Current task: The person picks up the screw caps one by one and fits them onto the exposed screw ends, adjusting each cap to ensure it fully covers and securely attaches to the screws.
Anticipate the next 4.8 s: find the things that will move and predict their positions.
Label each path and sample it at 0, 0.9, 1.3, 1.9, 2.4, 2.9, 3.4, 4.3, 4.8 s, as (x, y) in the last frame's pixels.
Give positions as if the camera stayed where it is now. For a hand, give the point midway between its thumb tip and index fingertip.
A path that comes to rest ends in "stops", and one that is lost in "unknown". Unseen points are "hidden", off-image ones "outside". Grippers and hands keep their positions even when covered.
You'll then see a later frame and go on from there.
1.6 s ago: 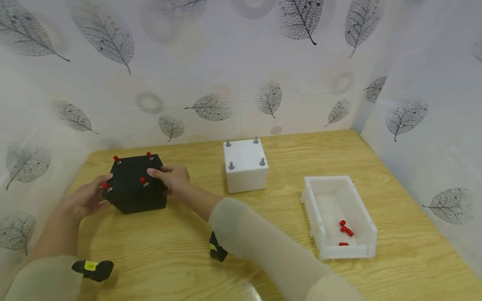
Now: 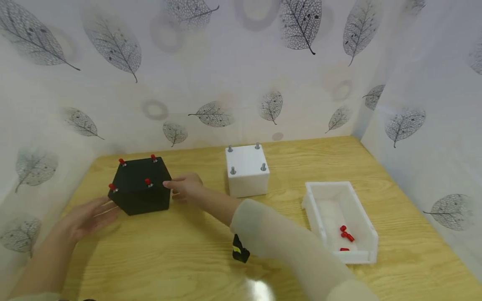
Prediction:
left hand: (112, 199) (133, 218) (148, 217) (165, 205) (187, 199) (202, 190) (217, 176) (227, 159) (229, 160)
right hand: (165, 185) (185, 207) (199, 202) (230, 199) (255, 195) (271, 183) (273, 170) (259, 158) (259, 158)

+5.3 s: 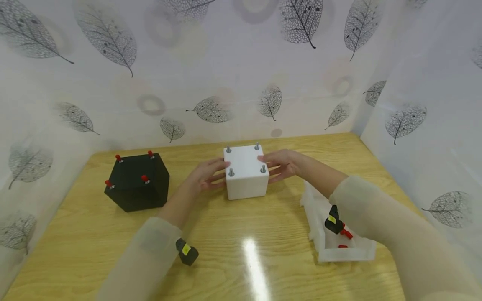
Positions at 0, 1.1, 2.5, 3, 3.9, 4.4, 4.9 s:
white box with four screws: (246, 171) (248, 181) (252, 198) (254, 205) (255, 213) stops
left hand: (226, 161) (226, 171) (229, 186) (231, 194) (232, 200) (239, 208) (242, 223)
right hand: (258, 159) (261, 167) (267, 183) (270, 190) (273, 200) (285, 210) (304, 216)

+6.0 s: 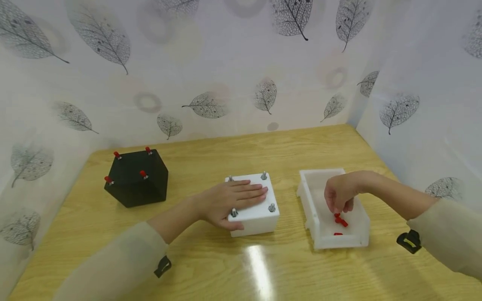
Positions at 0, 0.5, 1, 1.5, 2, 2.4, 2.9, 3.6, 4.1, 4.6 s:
red screw cap: (337, 215) (337, 215) (337, 215) (337, 215) (335, 216) (328, 210) (323, 209) (321, 216) (321, 214) (322, 208)
right hand: (338, 212) (342, 210) (339, 214) (340, 217) (335, 216) (328, 208) (321, 208) (321, 215) (321, 214) (321, 209)

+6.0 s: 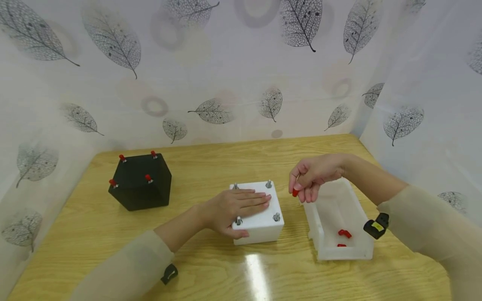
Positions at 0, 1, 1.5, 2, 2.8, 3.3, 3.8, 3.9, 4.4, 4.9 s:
red screw cap: (295, 192) (267, 177) (252, 175) (240, 178) (235, 185) stops
right hand: (295, 193) (266, 177) (251, 175) (238, 177) (234, 185) (234, 186) (237, 182) (237, 180) (247, 174) (264, 170)

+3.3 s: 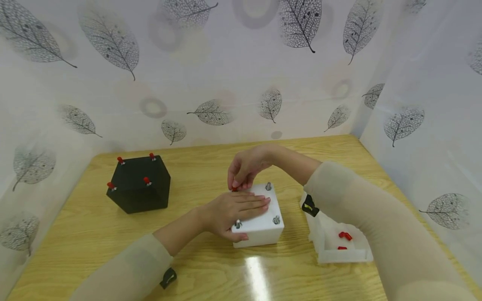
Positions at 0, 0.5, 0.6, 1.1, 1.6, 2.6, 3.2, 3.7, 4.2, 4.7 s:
right hand: (233, 188) (236, 185) (237, 183) (246, 176) (264, 172) (304, 188) (321, 201) (331, 213) (335, 222) (339, 228)

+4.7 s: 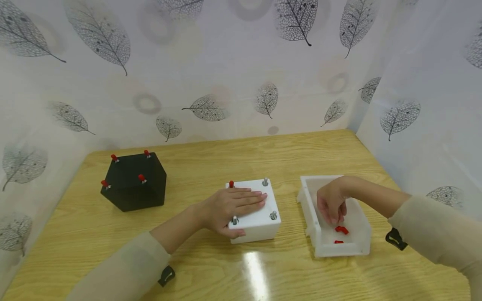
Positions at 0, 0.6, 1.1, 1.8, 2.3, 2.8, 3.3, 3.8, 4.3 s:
red screw cap: (339, 228) (339, 228) (339, 230) (336, 230) (335, 230) (331, 229) (331, 225) (328, 217) (327, 210)
right hand: (335, 223) (337, 228) (342, 230) (339, 231) (338, 232) (335, 229) (335, 225) (330, 218) (330, 212)

